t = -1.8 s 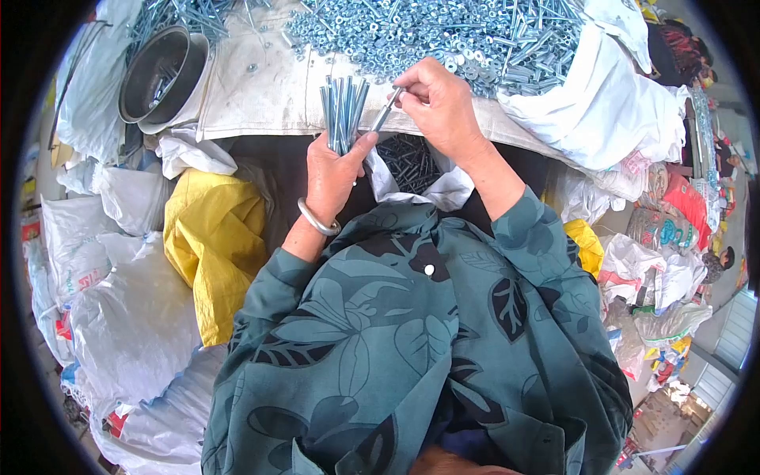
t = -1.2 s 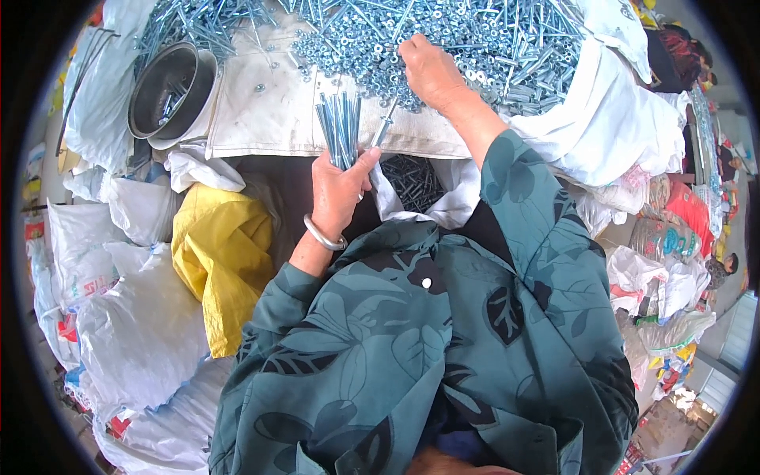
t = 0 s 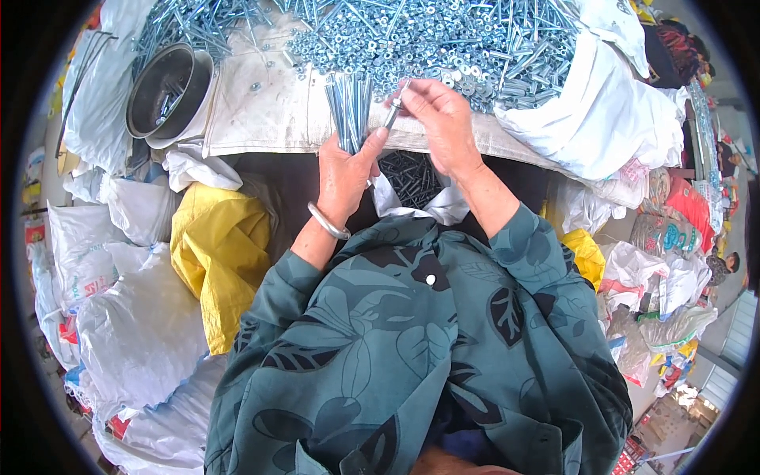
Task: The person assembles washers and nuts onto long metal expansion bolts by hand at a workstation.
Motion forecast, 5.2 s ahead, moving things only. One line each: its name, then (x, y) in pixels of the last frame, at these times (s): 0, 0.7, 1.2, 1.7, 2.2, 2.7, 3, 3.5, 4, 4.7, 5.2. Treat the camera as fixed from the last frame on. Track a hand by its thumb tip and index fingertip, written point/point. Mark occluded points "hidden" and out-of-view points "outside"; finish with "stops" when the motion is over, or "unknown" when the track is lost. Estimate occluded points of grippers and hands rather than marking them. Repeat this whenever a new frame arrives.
bundle of long metal bolts: (350, 114) (327, 52) (358, 44) (381, 54) (377, 54) (381, 60) (369, 58) (360, 64) (379, 91) (383, 123) (401, 131)
long expansion bolt: (394, 109) (386, 98) (385, 94) (392, 104) (391, 104) (393, 104) (390, 101) (398, 126) hidden hidden hidden
long expansion bolt: hidden hidden hidden hidden hidden hidden hidden hidden (412, 87) (432, 128) (454, 137)
left hand: (383, 133)/(376, 144) (375, 72)/(372, 61) (393, 70)/(386, 64) (406, 80)/(398, 67) (401, 80)/(391, 67) (403, 81)/(391, 65) (398, 78)/(387, 67) (397, 89)/(391, 89) (402, 113)/(402, 127) (412, 149)/(404, 156) (428, 159)/(418, 163)
right hand: (406, 92)/(402, 88) (383, 101)/(384, 92) (378, 108)/(394, 91) (428, 73)/(414, 61) (430, 77)/(418, 60) (420, 79)/(417, 59) (385, 109)/(388, 99) (402, 145)/(416, 139) (510, 87)/(507, 85) (509, 82)/(503, 68) (484, 117)/(485, 100)

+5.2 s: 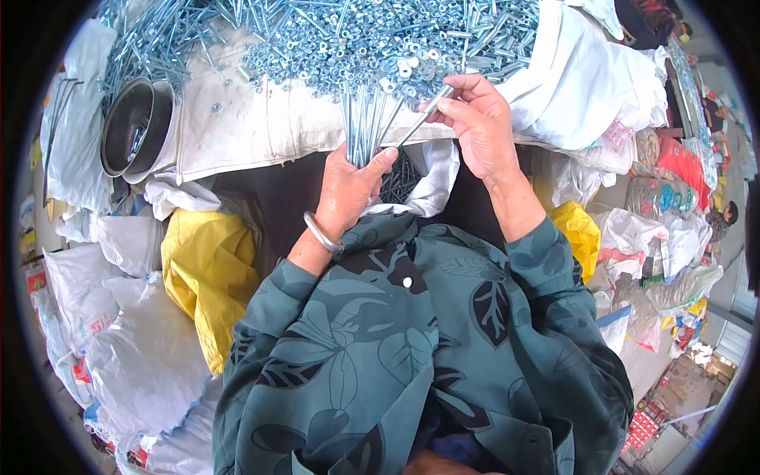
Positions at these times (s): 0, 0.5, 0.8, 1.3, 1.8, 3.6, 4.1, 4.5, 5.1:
bundle of long metal bolts: (362, 128) (306, 117) (290, 119) (281, 120) (271, 126) (305, 128) (300, 125) (312, 124) (319, 119)
long expansion bolt: (417, 126) (347, 114) (328, 110) (319, 111) (307, 119) (349, 117) (341, 111) (358, 109) (357, 108)
metal expansion sleeve: (437, 101) (347, 116) (328, 114) (319, 116) (307, 124) (346, 124) (339, 118) (356, 119) (356, 115)
small hex nut: hidden hidden hidden hidden hidden hidden (361, 60) (366, 80) (359, 99)
flat metal washer: hidden hidden hidden (411, 108) (382, 102) (350, 114) (342, 109) (359, 110) (359, 105)
left hand: (393, 152)/(385, 157) (332, 124)/(341, 138) (315, 125)/(326, 132) (305, 125)/(319, 142) (293, 129)/(309, 142) (336, 137)/(334, 149) (331, 133)/(331, 145) (346, 133)/(343, 142) (350, 128)/(348, 136)
right hand: (444, 100)/(444, 82) (424, 112)/(422, 108) (414, 115)/(417, 110) (414, 112)/(415, 102) (387, 106)/(389, 99) (369, 62)/(361, 57) (363, 62)/(357, 58) (376, 85)/(362, 76) (368, 85)/(361, 78)

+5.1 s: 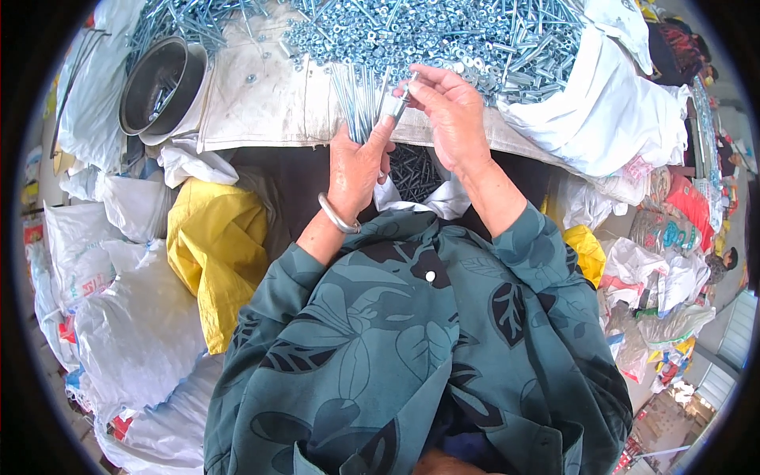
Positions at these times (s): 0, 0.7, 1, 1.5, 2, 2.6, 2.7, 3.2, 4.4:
bundle of long metal bolts: (360, 107) (342, 46) (364, 34) (386, 47) (390, 44) (399, 43) (395, 44) (401, 49) (405, 52)
long expansion bolt: (401, 102) (398, 82) (400, 86) (405, 94) (405, 90) (411, 89) (413, 91) hidden hidden
left hand: (392, 121)/(386, 128) (388, 66)/(382, 64) (405, 64)/(397, 61) (420, 71)/(411, 65) (419, 67)/(405, 60) (424, 69)/(411, 57) (423, 69)/(409, 60) (427, 69)/(408, 60) (422, 68)/(409, 51)
right hand: (417, 82)/(410, 73) (398, 89)/(399, 80) (400, 94)/(403, 77) (433, 68)/(418, 54) (400, 97)/(407, 86) (383, 90)/(401, 72) (389, 95)/(405, 78) (396, 96)/(412, 77) (448, 71)/(435, 53)

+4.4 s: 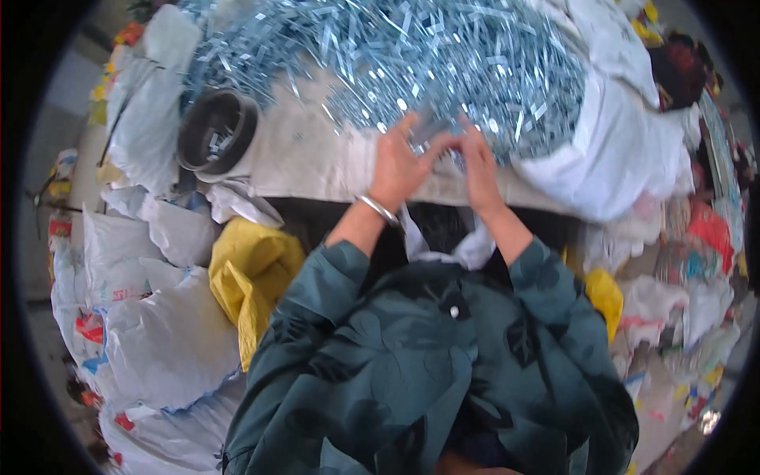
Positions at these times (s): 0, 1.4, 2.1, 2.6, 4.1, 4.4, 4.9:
bundle of long metal bolts: (430, 125) (397, 141) (420, 170) (431, 185) (421, 186) (380, 173) (354, 173)
long expansion bolt: hidden hidden (454, 171) (470, 193) (463, 193) (424, 173) (396, 162)
metal expansion sleeve: hidden hidden hidden (551, 125) (470, 186) (420, 182) (393, 172)
flat metal washer: hidden hidden hidden hidden hidden (466, 168) (425, 156)
left hand: (444, 139)/(433, 124) (425, 156)/(422, 154) (442, 187)/(438, 199) (452, 208)/(446, 214) (445, 205)/(441, 212) (406, 184)/(412, 190) (381, 177)/(387, 184)
right hand: (466, 139)/(456, 122) (431, 198)/(431, 205) (543, 131)/(540, 128) (557, 125)/(559, 122) (492, 181)/(486, 171) (470, 175)/(467, 169) (427, 155)/(427, 148)

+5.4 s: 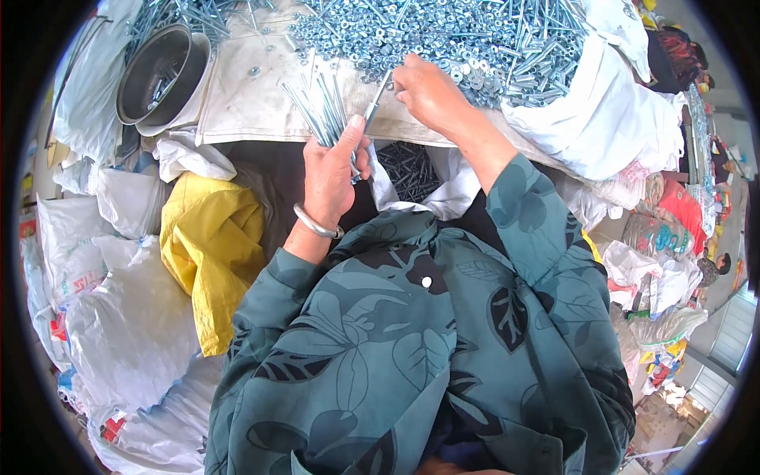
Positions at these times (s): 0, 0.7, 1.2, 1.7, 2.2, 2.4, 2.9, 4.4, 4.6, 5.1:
bundle of long metal bolts: (324, 113) (351, 122) (345, 119) (330, 114) (347, 106) (340, 95) (358, 30) (387, 37) (389, 36) (369, 27)
long expansion bolt: (375, 102) (403, 117) (398, 109) (384, 95) (401, 101) (407, 94) (395, 89) (396, 93) (399, 92) (400, 102)
metal expansion sleeve: (370, 113) (396, 124) (391, 121) (378, 109) (396, 108) (402, 101) (396, 101) (397, 103) (399, 101) (401, 111)
small hex nut: hidden hidden (407, 49) (403, 63) (405, 91) (415, 84) hidden hidden hidden hidden
flat metal washer: (393, 83) (402, 118) (395, 112) (382, 100) hidden hidden hidden hidden hidden hidden
left hand: (358, 121)/(360, 129) (391, 137)/(382, 147) (378, 128)/(380, 142) (367, 118)/(369, 131) (382, 114)/(384, 121) (381, 101)/(387, 110) (401, 60)/(397, 56) (412, 66)/(402, 54) (415, 64)/(405, 50) (407, 55)/(397, 53)
right hand: (403, 89)/(405, 81) (426, 103)/(424, 91) (407, 49)/(408, 43) (406, 61)/(404, 60) (407, 82)/(408, 83) (421, 74)/(416, 79) (392, 88)/(397, 81) (433, 62)/(409, 51) (436, 60)/(424, 44) (395, 96)/(404, 95)

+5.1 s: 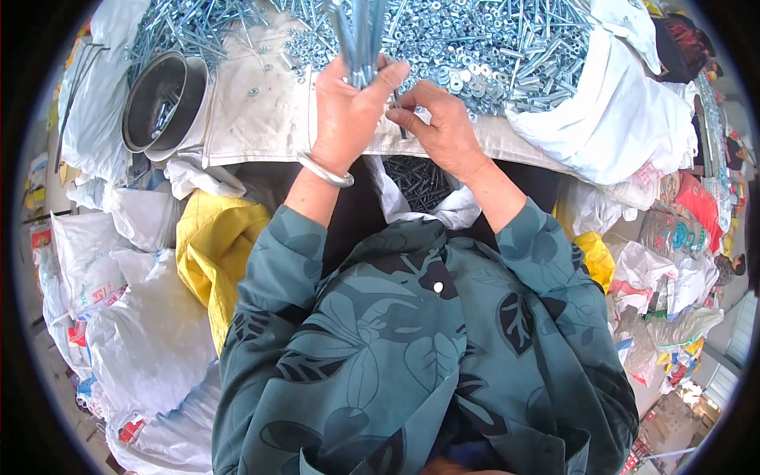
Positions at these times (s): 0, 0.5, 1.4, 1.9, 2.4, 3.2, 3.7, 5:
bundle of long metal bolts: (360, 43) (370, 86) (384, 104) (397, 93) (392, 92) (389, 124) (397, 133) (336, 125)
long expansion bolt: (400, 115) (404, 171) hidden hidden hidden hidden hidden hidden
long expansion bolt: hidden hidden hidden hidden hidden (433, 123) (446, 135) (383, 127)
metal expansion sleeve: (401, 125) (405, 187) hidden hidden hidden hidden hidden hidden
metal expansion sleeve: hidden hidden hidden hidden hidden hidden (497, 85) (378, 144)
left hand: (401, 69)/(391, 67) (412, 114)/(402, 116) (418, 134)/(411, 135) (417, 117)/(409, 89) (420, 136)/(415, 120) (415, 149)/(413, 160) (426, 161)/(420, 167) (365, 133)/(371, 148)
right hand: (394, 110)/(405, 108) (394, 176)/(408, 176) (435, 150)/(449, 119) (366, 105)/(374, 103) (377, 91)/(387, 70) (526, 82)/(528, 75) (503, 82)/(499, 69) (435, 108)/(439, 103)

